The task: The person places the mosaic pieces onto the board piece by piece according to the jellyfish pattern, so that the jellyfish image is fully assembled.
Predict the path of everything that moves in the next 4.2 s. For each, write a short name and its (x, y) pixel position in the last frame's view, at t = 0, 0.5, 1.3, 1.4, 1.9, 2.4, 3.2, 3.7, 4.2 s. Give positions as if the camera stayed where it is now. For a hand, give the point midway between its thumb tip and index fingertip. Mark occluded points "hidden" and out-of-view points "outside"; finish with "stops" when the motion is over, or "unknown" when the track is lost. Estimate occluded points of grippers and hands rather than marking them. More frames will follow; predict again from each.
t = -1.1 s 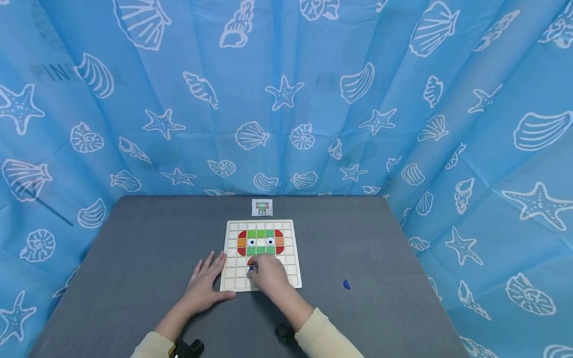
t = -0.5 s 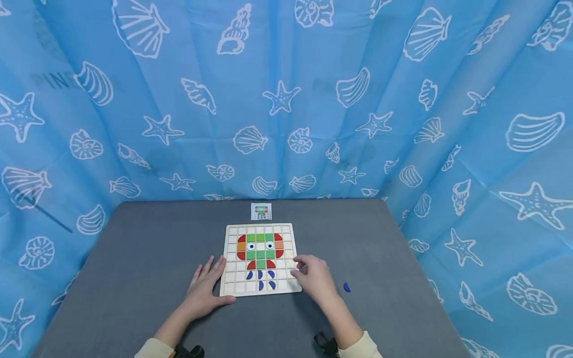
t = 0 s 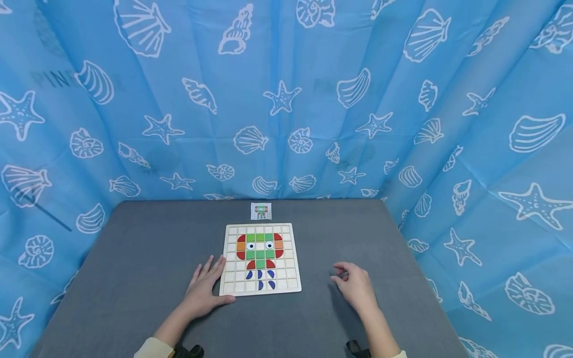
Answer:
blue semicircle mosaic piece: (346, 285) (346, 284) (348, 281) (347, 280) (344, 281) (324, 269) (276, 268) (253, 277) (249, 281)
right hand: (338, 273) (353, 289) (351, 282) (351, 284) (347, 285) (325, 270) (278, 269) (254, 282) (251, 286)

